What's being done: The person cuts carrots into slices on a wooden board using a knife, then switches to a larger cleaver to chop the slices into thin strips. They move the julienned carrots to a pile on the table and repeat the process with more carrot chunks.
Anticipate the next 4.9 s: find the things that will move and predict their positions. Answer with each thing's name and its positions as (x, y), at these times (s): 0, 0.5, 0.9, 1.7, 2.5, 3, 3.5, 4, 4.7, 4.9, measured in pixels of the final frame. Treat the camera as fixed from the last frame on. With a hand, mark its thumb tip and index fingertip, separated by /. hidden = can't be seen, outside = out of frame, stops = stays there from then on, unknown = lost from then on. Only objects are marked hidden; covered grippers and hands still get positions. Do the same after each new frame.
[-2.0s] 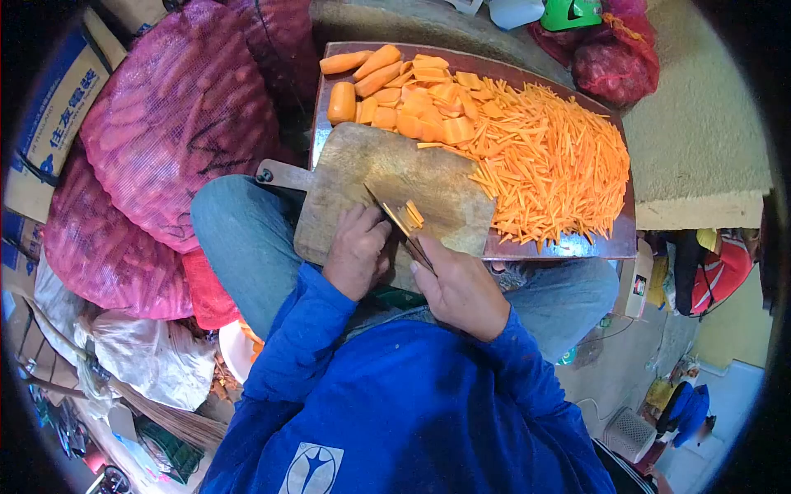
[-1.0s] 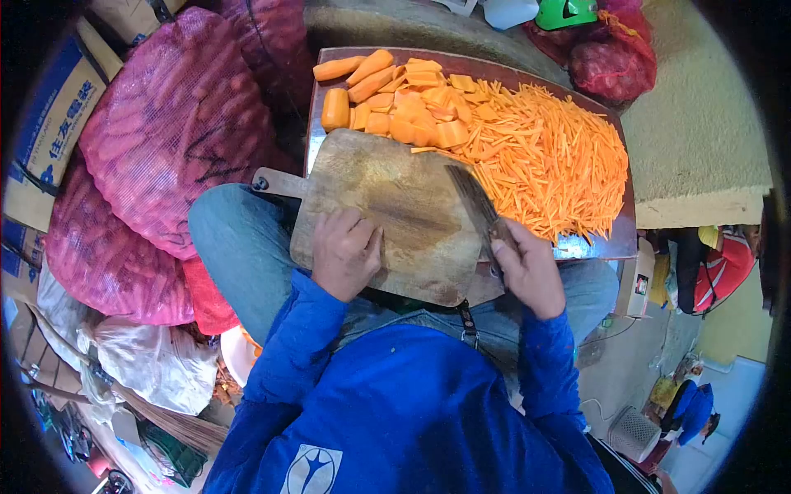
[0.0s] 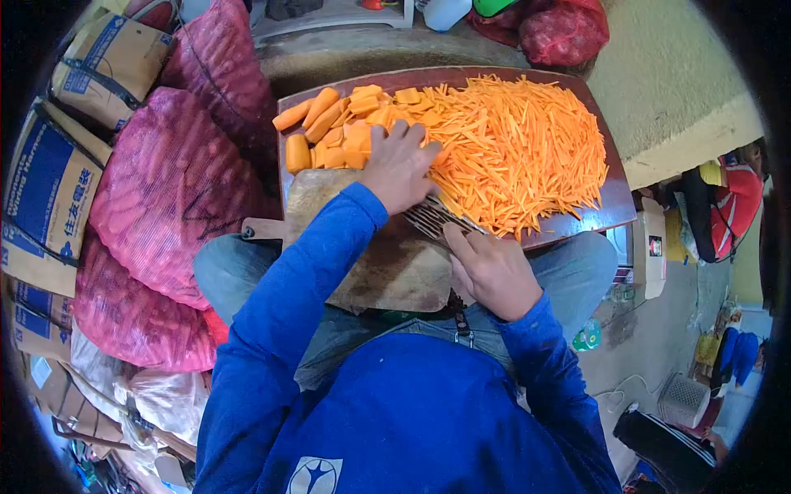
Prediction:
cleaver with patterned blade: (439, 222) (437, 218) (425, 226) (411, 241) (419, 238) (438, 250) (412, 263) (394, 249) (389, 257) (381, 246)
left hand: (435, 195)/(439, 151) (450, 184)/(449, 142) (433, 183)/(428, 143) (386, 170)/(388, 150) (404, 151)/(402, 144) (382, 252)/(379, 232) (385, 267)/(395, 243) (384, 269)/(394, 242) (378, 274)/(385, 248) (375, 279)/(382, 251)
right hand: (455, 258)/(452, 230) (456, 248)/(448, 220) (452, 260)/(440, 230) (433, 278)/(427, 250) (444, 277)/(443, 246) (461, 289)/(458, 265) (435, 308)/(434, 278) (425, 299)/(423, 271) (418, 301)/(417, 277) (401, 287)/(400, 258)

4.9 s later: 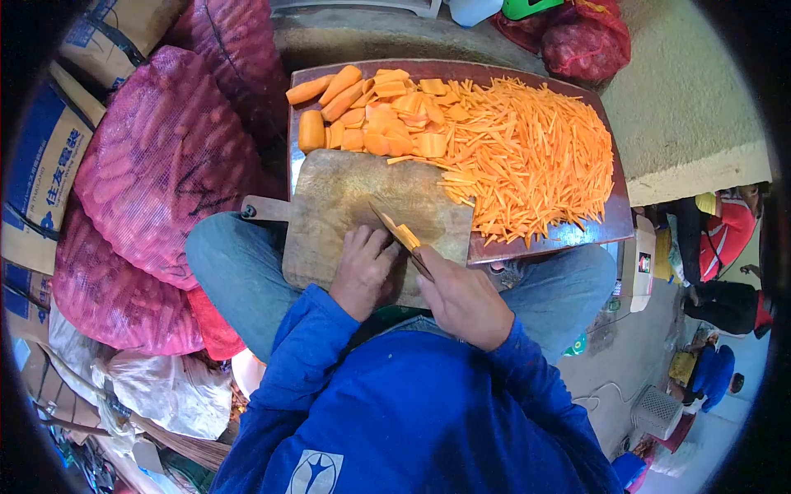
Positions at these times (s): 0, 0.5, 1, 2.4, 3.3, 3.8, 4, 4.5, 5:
cleaver with patterned blade: (402, 240) (405, 251) (396, 246) (447, 235) (453, 233) (454, 233) (448, 236) (433, 257) (413, 235)
stack of carrot slices: (405, 237) (406, 240) (403, 238) (458, 188) hidden hidden hidden hidden hidden
stack of carrot slices: hidden hidden (430, 146) (430, 146) (436, 143) (384, 174) (407, 236) (409, 230) (405, 224)
left hand: (387, 273)/(398, 245) (385, 271)/(394, 244) (389, 271)/(395, 248) (376, 240)/(373, 230) (430, 157)/(432, 134) (389, 190)/(374, 168) (409, 250)/(399, 231) (403, 258)/(406, 237) (402, 254)/(408, 231)
right hand: (420, 284)/(419, 254) (430, 297)/(428, 269) (413, 287)/(413, 258) (470, 273)/(467, 250) (467, 272)/(470, 248) (467, 271)/(465, 243) (464, 273)/(463, 249) (457, 305)/(459, 275) (438, 281)/(436, 253)

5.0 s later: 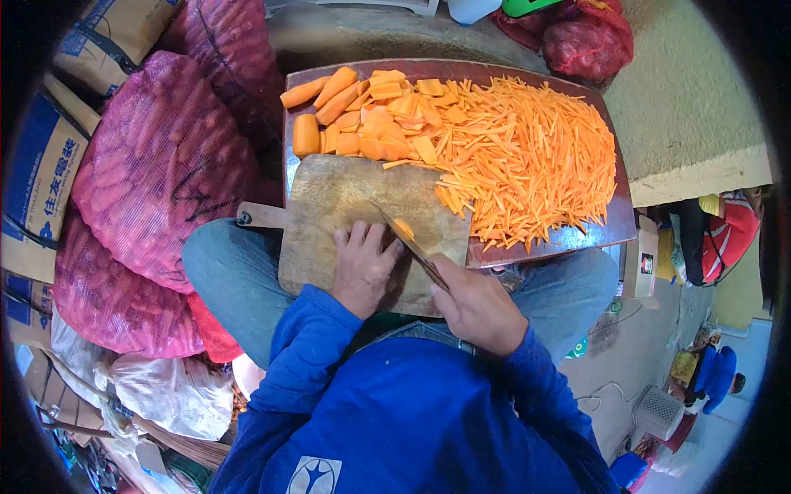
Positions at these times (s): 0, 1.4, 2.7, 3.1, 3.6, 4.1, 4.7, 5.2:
cleaver with patterned blade: (409, 243) (395, 246) (386, 247) (384, 245) (412, 246) (449, 230) (453, 233) (451, 242)
stack of carrot slices: (400, 231) (398, 233) (399, 233) (400, 232) (450, 196) (450, 196) hidden hidden
left hand: (399, 261)/(404, 238) (385, 267)/(390, 243) (382, 268)/(383, 250) (381, 265)/(383, 249) (355, 236)/(352, 231) (384, 227)/(381, 214) (420, 158)/(433, 133) (419, 151)/(425, 145)
right hand: (434, 290)/(433, 261) (417, 286)/(416, 253) (407, 286)/(407, 256) (408, 283)/(409, 256) (436, 285)/(434, 264) (464, 264)/(466, 242) (467, 281)/(467, 247) (465, 291)/(469, 255)

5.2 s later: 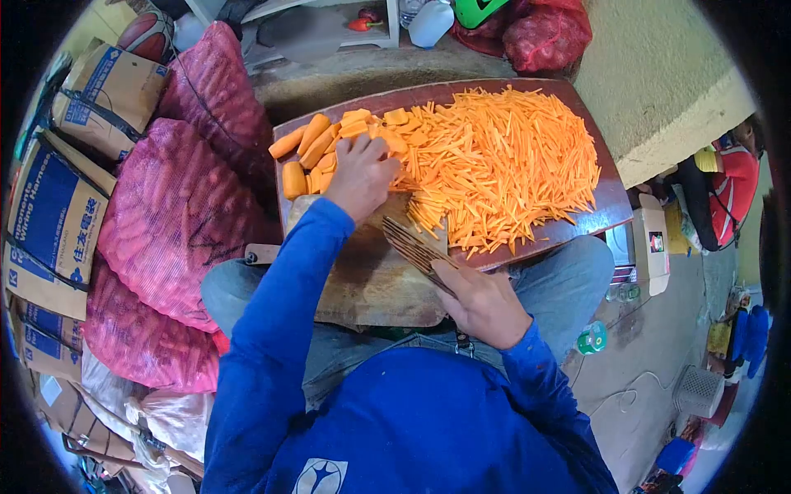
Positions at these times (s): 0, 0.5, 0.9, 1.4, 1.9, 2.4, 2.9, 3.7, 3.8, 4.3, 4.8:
cleaver with patterned blade: (420, 253) (421, 270) (415, 270) (397, 277) (384, 270) (385, 269) (381, 271) (371, 269) (366, 258) (368, 259) (386, 266)
stack of carrot slices: (393, 163) (383, 255) (379, 255) (376, 256) (374, 257) (377, 258) (379, 264) (373, 261) (374, 258) (375, 258) (413, 214)
left hand: (388, 177)/(391, 171) (374, 284)/(381, 265) (373, 282)/(381, 261) (374, 283)/(380, 263) (378, 279)/(379, 262) (374, 283)/(377, 260) (373, 279)/(374, 265) (373, 277)/(372, 269) (374, 276)/(373, 267) (374, 275)/(372, 265) (346, 261)/(343, 257)
right hand: (441, 296)/(438, 263) (439, 303)/(435, 279) (435, 303)/(436, 285) (420, 317)/(415, 291) (408, 309)/(407, 282) (409, 304)/(406, 279) (402, 304)/(400, 279) (389, 297)/(388, 277) (388, 288)/(388, 269) (391, 292)/(388, 272) (414, 297)/(410, 275)

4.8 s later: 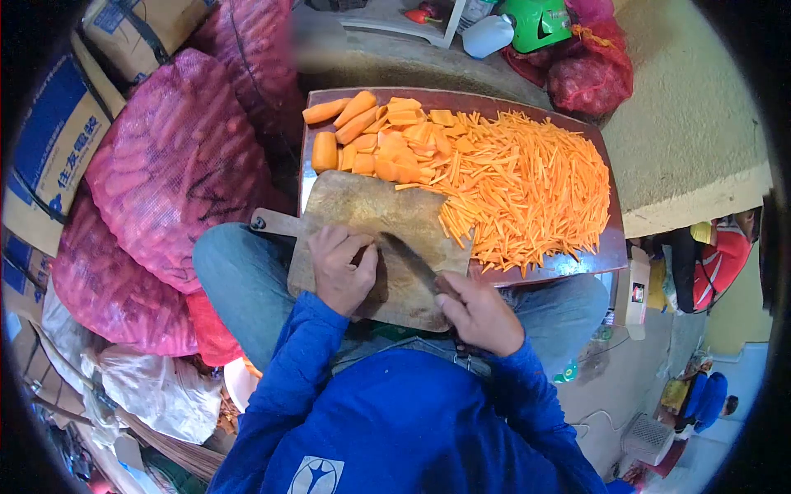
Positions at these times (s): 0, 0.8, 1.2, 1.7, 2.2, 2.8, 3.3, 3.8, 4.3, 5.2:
cleaver with patterned blade: (415, 264) (449, 256) (452, 250) (450, 243) (434, 260) (409, 254) (413, 259) (414, 272) (403, 262) (399, 266)
stack of carrot slices: hidden (420, 139) (416, 134) (395, 245) (410, 258) (408, 254) (413, 260) (420, 279) (408, 261) (407, 263)
left hand: (371, 251)/(370, 246) (412, 149)/(438, 121) (412, 153)/(435, 120) (402, 256)/(394, 228) (408, 279)/(409, 262) (400, 281)/(406, 260) (392, 287)/(404, 264) (389, 288)/(400, 265) (386, 290)/(396, 265) (388, 289)/(392, 269)
right hand: (439, 302)/(436, 279) (465, 291)/(459, 268) (468, 287)/(461, 265) (466, 277)/(461, 261) (456, 311)/(456, 269) (431, 298)/(428, 263) (433, 302)/(429, 267) (431, 317)/(428, 280) (422, 304)/(422, 273) (417, 309)/(415, 276)

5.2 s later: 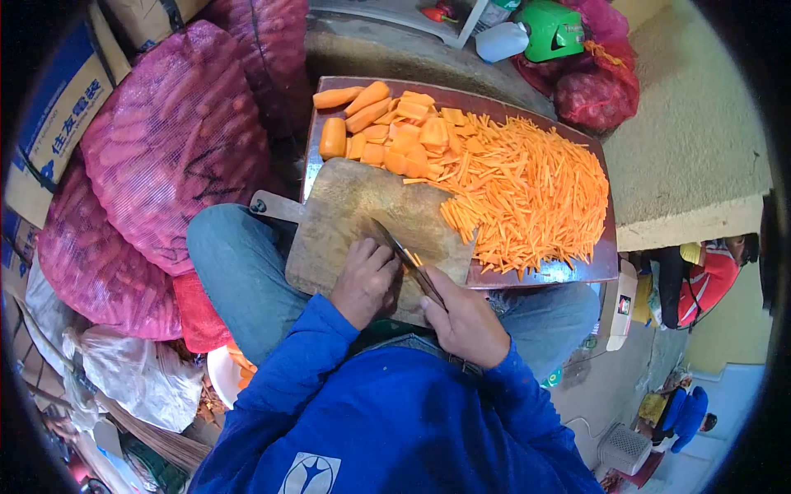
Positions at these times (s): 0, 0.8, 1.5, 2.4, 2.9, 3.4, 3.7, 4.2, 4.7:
cleaver with patterned blade: (407, 261) (418, 258) (435, 256) (448, 271) (430, 279) (422, 267) (417, 257) (417, 265) (405, 251)
stack of carrot slices: (412, 258) (406, 264) (458, 221) hidden hidden hidden hidden hidden hidden
left hand: (390, 284)/(395, 263) (382, 262)/(384, 251) (390, 202)/(393, 187) (391, 248)/(405, 229) (392, 272)/(403, 253) stops
right hand: (423, 305)/(422, 271) (436, 302)/(437, 264) (451, 299)/(451, 265) (464, 314)/(463, 285) (444, 322)/(445, 288) (435, 311)/(438, 284) (433, 300)/(434, 272) (428, 305)/(430, 277) (420, 292)/(420, 264)

